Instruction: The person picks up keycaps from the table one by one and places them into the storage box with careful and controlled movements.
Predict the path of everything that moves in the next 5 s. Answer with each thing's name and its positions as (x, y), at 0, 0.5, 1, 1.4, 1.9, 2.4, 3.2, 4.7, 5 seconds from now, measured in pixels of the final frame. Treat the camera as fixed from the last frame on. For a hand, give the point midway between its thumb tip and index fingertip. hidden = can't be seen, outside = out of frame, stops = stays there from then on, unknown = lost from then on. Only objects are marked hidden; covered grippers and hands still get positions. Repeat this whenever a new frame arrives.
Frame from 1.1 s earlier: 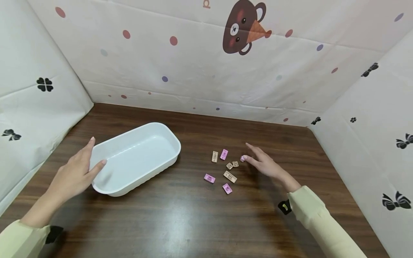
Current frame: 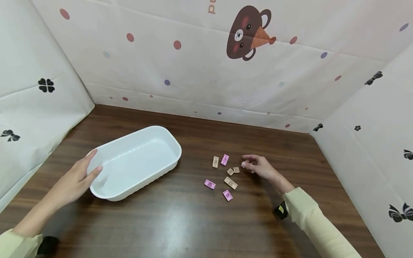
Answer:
small square pink keycap: (244, 164) (244, 164) (244, 164) (242, 157) (232, 154) (217, 149) (192, 145) (149, 151) (147, 154)
right hand: (244, 162) (243, 165) (244, 164) (242, 158) (232, 153) (217, 150) (190, 145) (147, 154) (144, 156)

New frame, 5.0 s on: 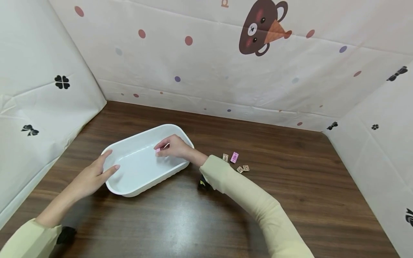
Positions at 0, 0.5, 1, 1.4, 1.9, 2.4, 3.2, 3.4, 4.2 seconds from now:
small square pink keycap: (157, 150) (156, 154) (157, 156) (159, 159) stops

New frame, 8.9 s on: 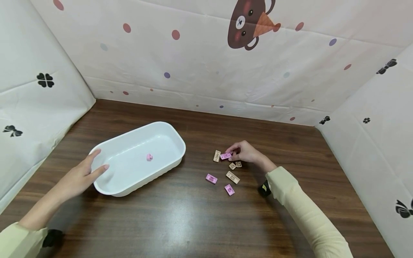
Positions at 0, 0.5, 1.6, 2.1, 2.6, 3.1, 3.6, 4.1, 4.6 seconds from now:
long pink keycap: (226, 156) (225, 152) (213, 144) (201, 141) (191, 140) (185, 139) (177, 140) (167, 140) (159, 144)
right hand: (229, 157) (229, 154) (216, 148) (205, 145) (195, 143) (188, 142) (180, 142) (170, 143) (162, 146)

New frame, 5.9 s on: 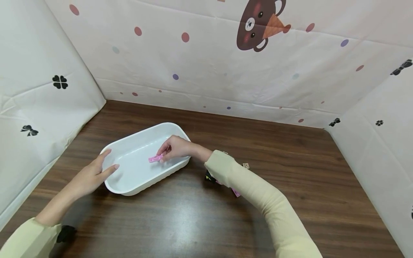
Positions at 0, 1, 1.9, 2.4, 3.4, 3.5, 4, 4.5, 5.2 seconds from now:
long pink keycap: (156, 158) (154, 165) (156, 169) stops
right hand: (159, 160) (157, 166) (155, 160) (154, 156) (162, 153) (163, 154) (168, 153) unknown

